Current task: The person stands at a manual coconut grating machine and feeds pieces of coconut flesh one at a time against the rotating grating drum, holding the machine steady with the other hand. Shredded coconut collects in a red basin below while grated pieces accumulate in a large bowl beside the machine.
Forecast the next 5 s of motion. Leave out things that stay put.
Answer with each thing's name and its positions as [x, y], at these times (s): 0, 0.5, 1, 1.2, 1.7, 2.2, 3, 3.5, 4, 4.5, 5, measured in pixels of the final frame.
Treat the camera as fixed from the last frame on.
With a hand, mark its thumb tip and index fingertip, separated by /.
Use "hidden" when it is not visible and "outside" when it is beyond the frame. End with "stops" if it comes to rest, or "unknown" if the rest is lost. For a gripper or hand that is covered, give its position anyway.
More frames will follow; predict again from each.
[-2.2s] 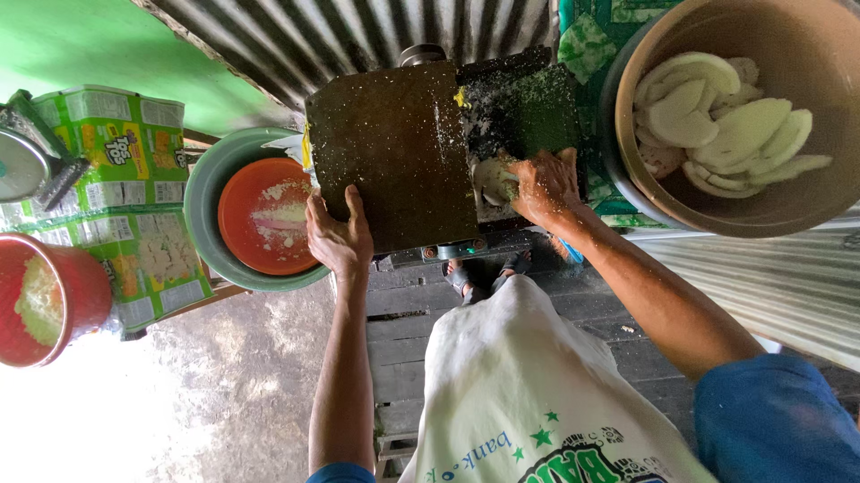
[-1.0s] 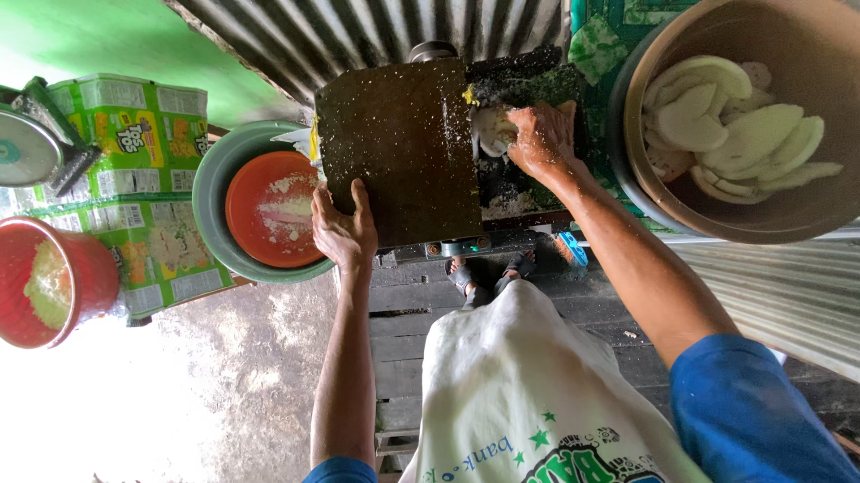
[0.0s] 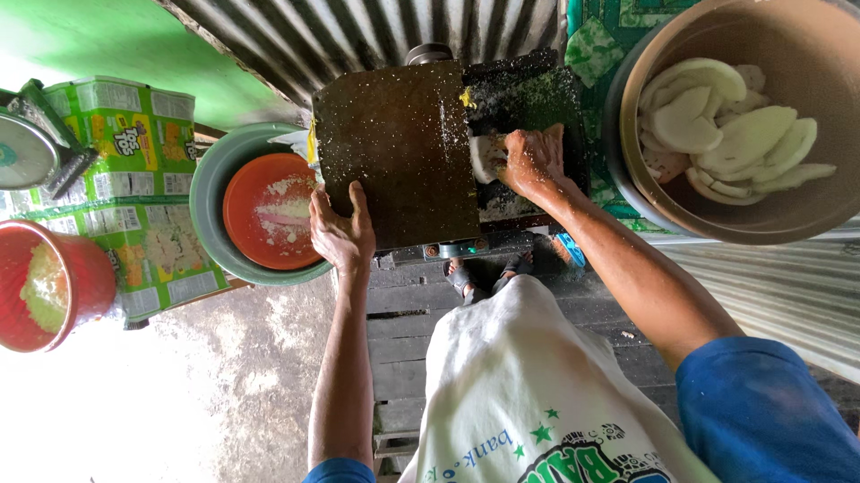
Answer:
right hand: [508, 164]/[518, 167] [502, 156]/[510, 165] [512, 157]/[518, 157] [508, 153]/[516, 157] [515, 165]/[510, 154] [516, 157]/[504, 148] [507, 147]/[513, 152] [504, 136]/[508, 145] [509, 153]/[496, 146] [500, 157]/[495, 145] [494, 154]/[491, 150]

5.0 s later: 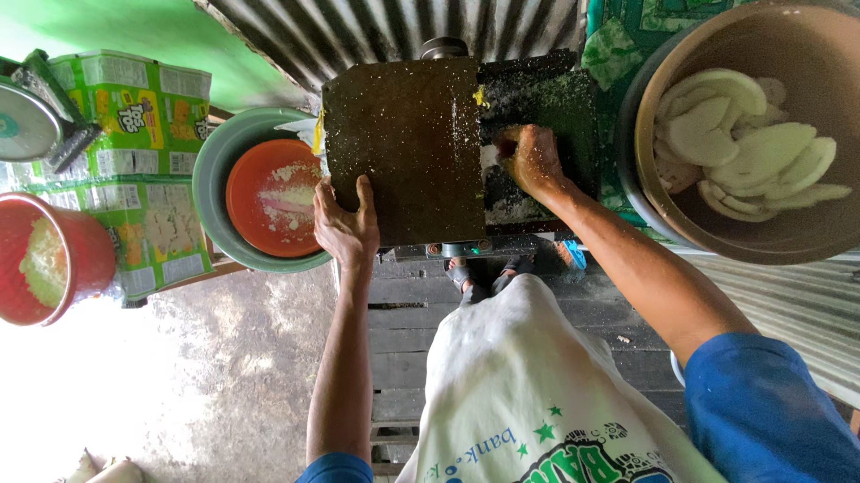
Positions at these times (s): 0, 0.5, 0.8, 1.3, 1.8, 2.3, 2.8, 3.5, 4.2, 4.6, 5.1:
white coconut flesh piece: [489, 157] [485, 159] [483, 159] [481, 157] [477, 159] [528, 132] hidden hidden hidden hidden hidden
rounded white coconut flesh piece: [700, 134] [700, 134] [700, 134] [700, 134] [700, 134] [700, 134] [675, 129] [580, 136] [518, 160] [511, 162] [504, 166]
left hand: [362, 177]/[326, 176] [359, 179]/[326, 176] [355, 176]/[321, 176] [353, 178]/[322, 177] [351, 175]/[316, 175] [342, 178]/[307, 178] [338, 175]/[312, 179] [353, 171]/[323, 172] [370, 171]/[326, 163] stops
right hand: [502, 152]/[500, 148] [500, 157]/[492, 151] [496, 144]/[488, 151] [487, 143]/[478, 148] [495, 141]/[496, 155] [528, 132]/[525, 128] [694, 149]/[683, 139] [601, 154]/[605, 104] [534, 171]/[536, 141] [521, 176]/[524, 144] [516, 181]/[517, 155]

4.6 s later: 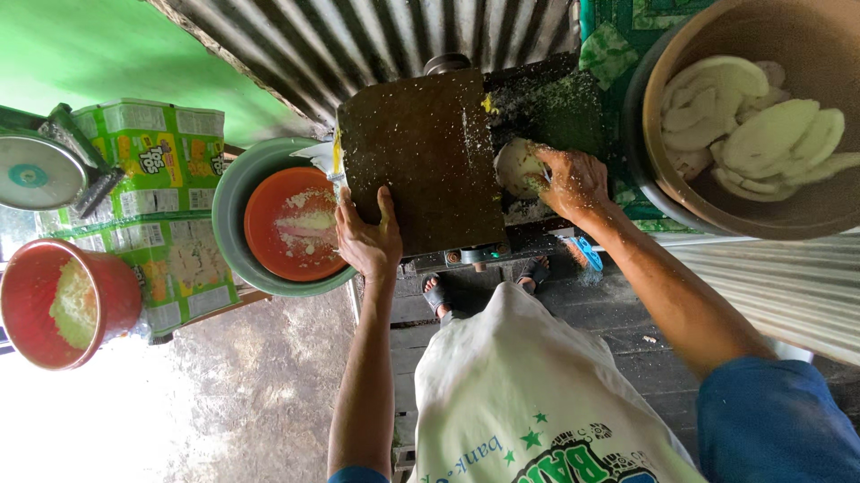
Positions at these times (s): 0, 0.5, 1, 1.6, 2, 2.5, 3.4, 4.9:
right hand: [531, 180]/[530, 148] [526, 185]/[524, 160] [532, 177]/[519, 160] [533, 180]/[529, 157] [536, 180]/[522, 167] [529, 180]/[520, 167] [542, 146]/[523, 136] [539, 158]/[528, 146]

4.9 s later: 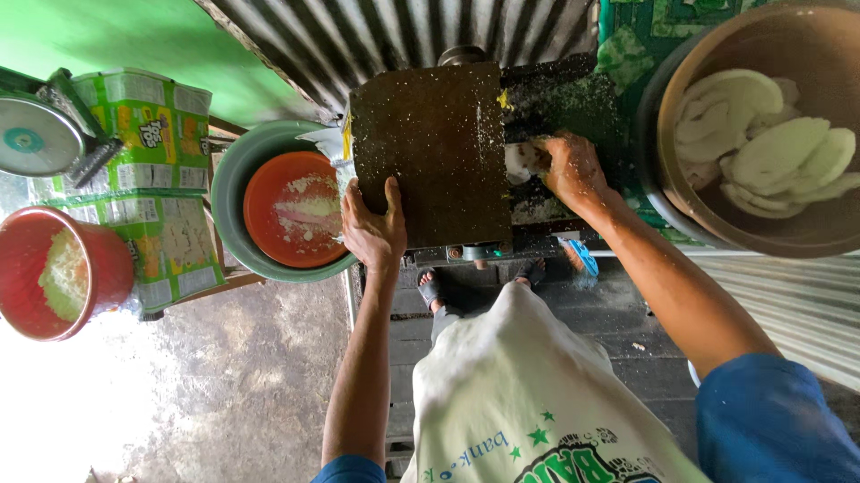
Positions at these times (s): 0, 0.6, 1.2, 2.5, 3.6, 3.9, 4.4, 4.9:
rounded white coconut flesh piece: [521, 161] [518, 159] [515, 157] [510, 159] [700, 122] hidden hidden hidden
long oval white coconut flesh piece: [779, 152] [779, 152] [779, 152] [779, 152] [779, 152] [775, 135] [745, 110] [558, 146]
left hand: [392, 179]/[352, 179] [392, 180]/[352, 179] [392, 178]/[352, 177] [389, 179]/[348, 177] [368, 183]/[332, 184] [363, 184]/[328, 183] [364, 181]/[337, 183] [384, 179]/[349, 180]
right hand: [547, 159]/[536, 146] [536, 141]/[533, 150] [523, 156]/[517, 144] [526, 128]/[530, 151] [690, 111]/[694, 97] [729, 169]/[742, 141] [809, 102]/[795, 81] [564, 155]/[560, 123]

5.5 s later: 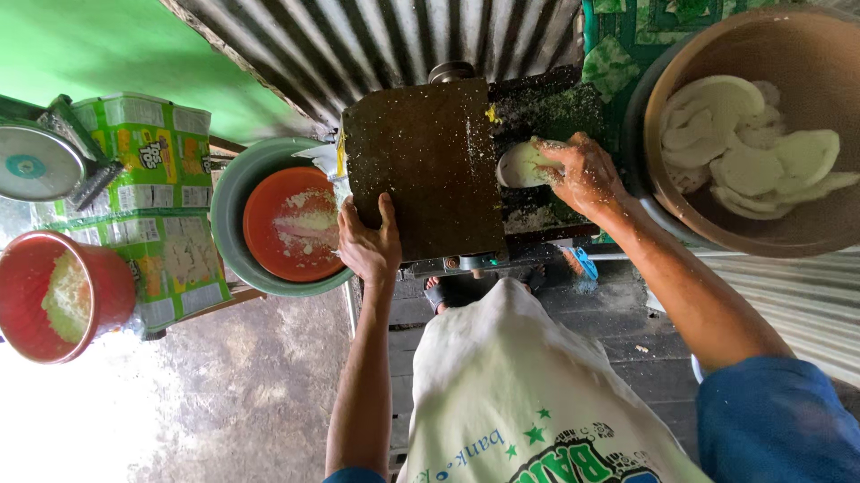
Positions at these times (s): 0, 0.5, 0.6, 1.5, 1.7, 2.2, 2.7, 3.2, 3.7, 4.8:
long oval white coconut flesh piece: [527, 165] [524, 165] [522, 166] [517, 168] [516, 167] [517, 165] [523, 173] [515, 178] [510, 180] [512, 156]
right hand: [543, 173]/[535, 143] [539, 174]/[542, 152] [540, 177]/[536, 154] [537, 180]/[519, 154] [539, 180]/[526, 157] [538, 183]/[529, 161] [553, 183]/[544, 165] [545, 190]/[532, 175] [537, 185]/[543, 192] [538, 150]/[520, 139]

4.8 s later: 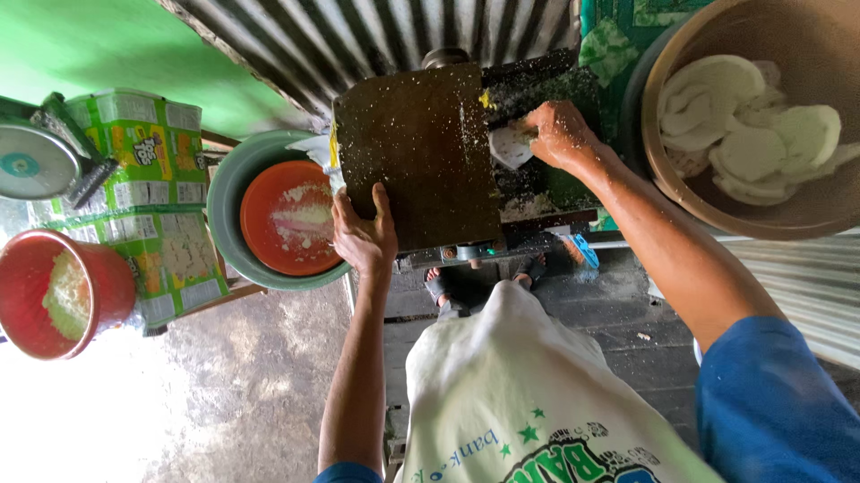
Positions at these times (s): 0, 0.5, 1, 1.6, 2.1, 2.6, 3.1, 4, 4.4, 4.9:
long oval white coconut flesh piece: [509, 145] [507, 151] [502, 153] [498, 155] [493, 159] [494, 160] [492, 163] [492, 159] stops
right hand: [536, 139]/[517, 128] [529, 146]/[515, 137] [527, 149]/[531, 149] [522, 151]/[509, 139] [526, 152]/[507, 147] [521, 160]/[513, 148] [519, 157]/[511, 147] [499, 158]/[513, 151] [516, 154]/[502, 145] [506, 155]/[504, 147]

